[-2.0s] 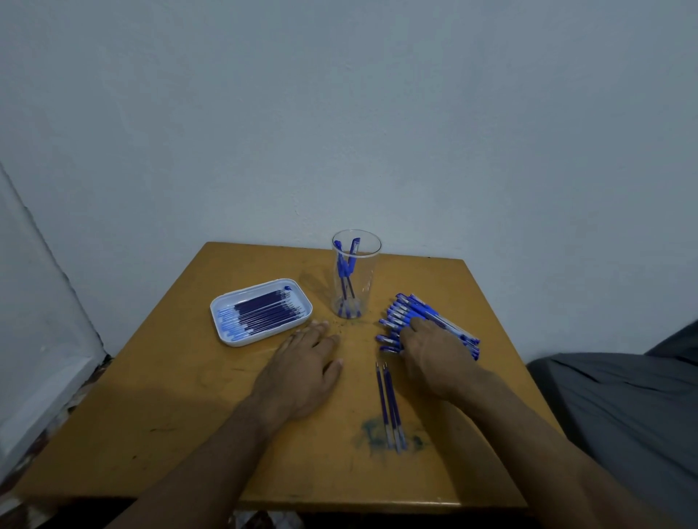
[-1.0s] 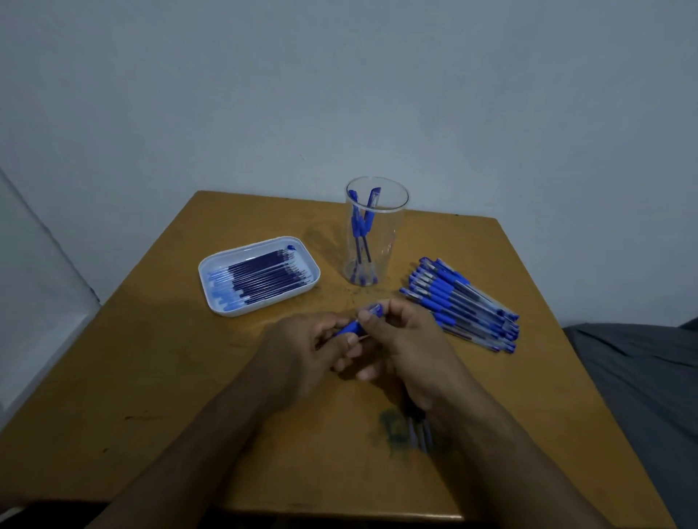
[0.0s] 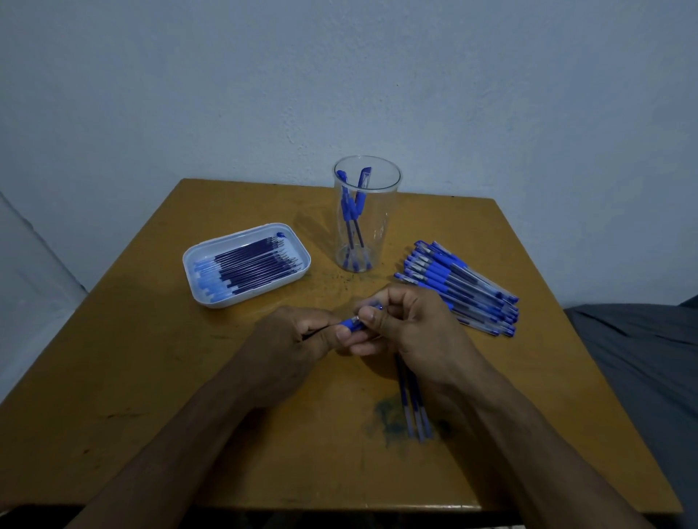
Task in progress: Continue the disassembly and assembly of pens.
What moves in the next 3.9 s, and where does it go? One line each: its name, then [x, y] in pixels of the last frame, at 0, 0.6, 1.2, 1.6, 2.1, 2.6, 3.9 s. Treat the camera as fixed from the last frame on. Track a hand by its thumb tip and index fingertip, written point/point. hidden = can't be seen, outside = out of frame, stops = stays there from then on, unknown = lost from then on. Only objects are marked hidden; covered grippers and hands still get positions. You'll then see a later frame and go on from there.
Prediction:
clear pen with blue grip: [338, 327] [334, 327] [312, 298] [332, 321] [342, 332] [342, 330] [339, 323]
blue pen cap: [370, 311] [390, 302] [358, 326] stops
small metal pen tip: hidden [359, 316] [329, 279] [356, 307] [365, 323] [366, 321] [377, 301]
left hand: [349, 326]/[355, 345] [349, 325]/[353, 344] [311, 305]/[315, 290] [334, 330]/[340, 314] [343, 342]/[352, 320] [339, 338]/[349, 324] [338, 329]/[345, 320]
right hand: [363, 310]/[361, 314] [382, 295]/[376, 300] [355, 319]/[355, 317] [373, 303]/[361, 301] [359, 303]/[369, 332] [365, 301]/[374, 330] [380, 300]/[377, 303]

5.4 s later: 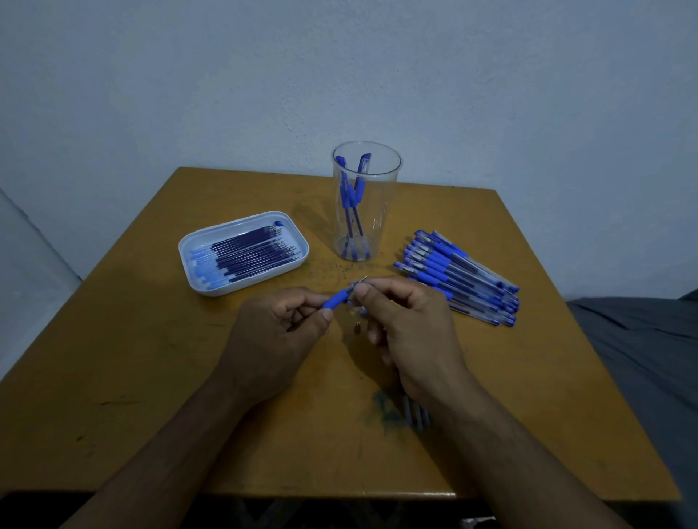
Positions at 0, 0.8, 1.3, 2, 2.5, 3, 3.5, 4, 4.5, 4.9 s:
clear pen with blue grip: [333, 302] [332, 301] [335, 303] [336, 303] [335, 302] [207, 235] [125, 226] [147, 224] [283, 261] [330, 294]
blue ink refill: [358, 284] [427, 320] [427, 367] [414, 371] [413, 370] hidden hidden hidden [415, 372] [415, 372]
blue ink refill: hidden hidden hidden hidden hidden hidden hidden [237, 253] [343, 259] [407, 264]
left hand: [329, 313]/[339, 298] [330, 310]/[338, 299] [331, 313]/[341, 302] [330, 315]/[338, 302] [330, 312]/[339, 299] [203, 247]/[210, 240] [124, 232]/[129, 233] [145, 235]/[149, 231] [281, 274]/[285, 262] [325, 305]/[334, 297]
right hand: [364, 284]/[353, 285] [423, 280]/[411, 287] [412, 326]/[415, 315] [380, 342]/[405, 323] [376, 341]/[405, 323] [286, 283]/[297, 274] [243, 271]/[243, 249] [237, 250]/[232, 236] [338, 255]/[334, 250] [391, 269]/[380, 264]

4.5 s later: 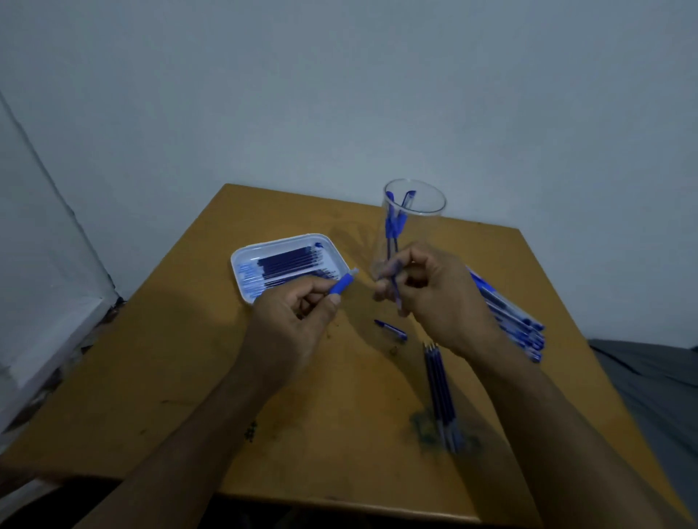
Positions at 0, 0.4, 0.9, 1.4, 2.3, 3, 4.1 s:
clear pen with blue grip: [340, 285] [378, 318] [379, 320] [381, 323] [377, 319] [382, 328] [383, 330]
small metal pen tip: [394, 351] [394, 351] [394, 351] [394, 351] [394, 351] [424, 305] [408, 321]
blue ink refill: [394, 287] [451, 297] [457, 287] [456, 286] [401, 303] [406, 315] hidden
left hand: [336, 295]/[344, 286] [371, 328]/[383, 321] [373, 332]/[385, 319] [374, 335]/[386, 318] [373, 331]/[384, 317] [377, 339]/[388, 321] [377, 342]/[386, 322]
right hand: [389, 283]/[386, 279] [437, 301]/[426, 295] [443, 288]/[433, 290] [442, 287]/[432, 290] [403, 310]/[399, 308] [433, 303]/[428, 300] [414, 301]/[413, 324]

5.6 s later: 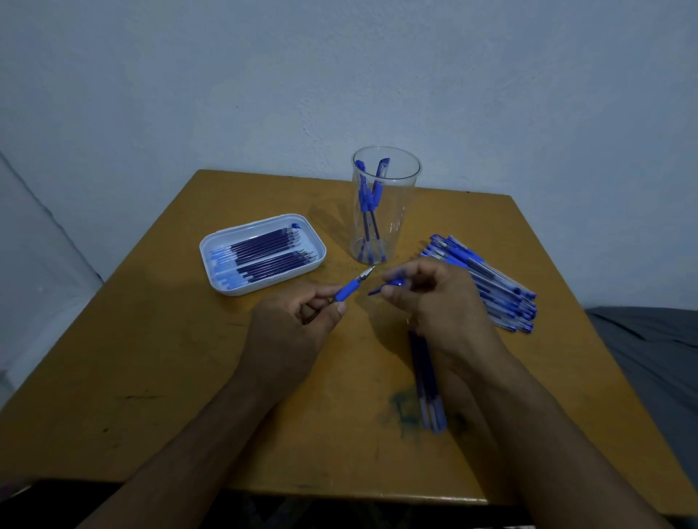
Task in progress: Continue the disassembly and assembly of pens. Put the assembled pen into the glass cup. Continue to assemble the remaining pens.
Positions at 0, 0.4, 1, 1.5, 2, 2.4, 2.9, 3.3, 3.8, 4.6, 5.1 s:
clear pen with blue grip: [344, 292] [358, 302] [356, 301] [356, 302] [417, 224] [431, 94] [369, 208] stops
clear pen with blue grip: [485, 314] [485, 314] [485, 314] [485, 314] [485, 314] [485, 314] [485, 314] [485, 314] [463, 300] [362, 301] [354, 315]
blue pen cap: [390, 286] [401, 274] [390, 280] [389, 283] [465, 191] [467, 55] [361, 169] stops
blue pen cap: hidden hidden hidden hidden [419, 291] [419, 291] [419, 291] [419, 291] [418, 288] [379, 286] [381, 301]
small metal pen tip: [368, 273] [383, 288] hidden hidden hidden hidden hidden hidden hidden hidden hidden
left hand: [342, 305]/[346, 283] [354, 315]/[359, 289] [347, 316]/[355, 294] [344, 314]/[355, 293] [358, 311]/[352, 263] [363, 309]/[358, 273] [362, 308]/[355, 267] [362, 309]/[355, 273] [364, 310]/[356, 273] [367, 299]/[366, 326] [365, 320]/[360, 337]
right hand: [386, 286]/[385, 279] [407, 271]/[417, 269] [391, 285]/[400, 276] [385, 290]/[399, 278] [453, 197]/[475, 183] [462, 67]/[481, 29] [387, 159]/[384, 172] [441, 162]/[429, 171] [410, 286]/[418, 276] [368, 295]/[364, 298] [375, 307]/[370, 306]

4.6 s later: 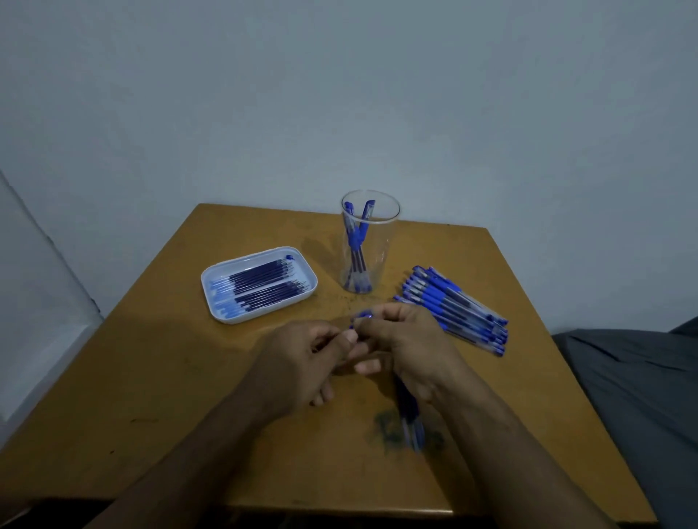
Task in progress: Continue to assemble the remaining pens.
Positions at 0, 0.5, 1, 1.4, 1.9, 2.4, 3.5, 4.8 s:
clear pen with blue grip: [347, 332] [340, 344] [342, 347] [322, 313] [319, 315] [341, 342] [347, 347] [336, 327]
blue pen cap: [363, 317] [365, 330] [366, 334] [384, 311] [353, 345] [357, 342] stops
small metal pen tip: hidden hidden hidden [327, 300] [328, 299] [361, 329] [367, 338] [355, 358]
left hand: [353, 328]/[352, 352] [352, 347]/[347, 362] [348, 345]/[345, 370] [317, 310]/[318, 347] [313, 318]/[324, 313] [344, 351]/[347, 330] [344, 349]/[354, 344] [330, 332]/[335, 324]
right hand: [354, 324]/[351, 326] [360, 335]/[356, 333] [362, 333]/[361, 333] [378, 311]/[372, 302] [355, 343]/[351, 338] [374, 305]/[370, 337] [367, 347]/[359, 325] [350, 354]/[349, 346]

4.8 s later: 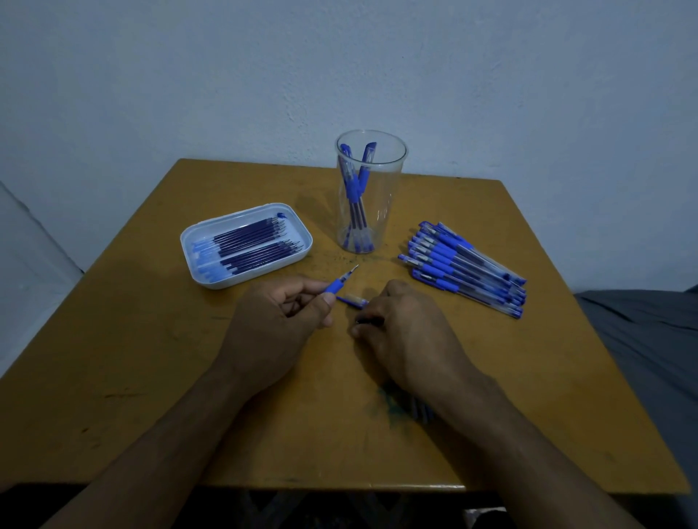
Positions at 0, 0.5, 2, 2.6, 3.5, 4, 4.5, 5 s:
clear pen with blue grip: [333, 288] [341, 297] [344, 296] [345, 297] [156, 212] [107, 221] [136, 218] [284, 254]
blue ink refill: [350, 272] [366, 280] [435, 365] [425, 365] hidden hidden hidden [412, 363]
blue ink refill: hidden hidden hidden hidden hidden hidden [212, 237] [340, 243]
left hand: [328, 294]/[332, 286] [343, 309]/[350, 288] [342, 305]/[348, 292] [343, 305]/[347, 293] [148, 219]/[159, 222] [95, 230]/[103, 223] [127, 228]/[134, 218] [277, 265]/[283, 252]
right hand: [350, 319]/[349, 311] [364, 283]/[355, 287] [421, 318]/[417, 314] [388, 325]/[415, 310] [262, 258]/[264, 254] [230, 262]/[224, 251] [223, 235]/[210, 223] [333, 246]/[325, 241]

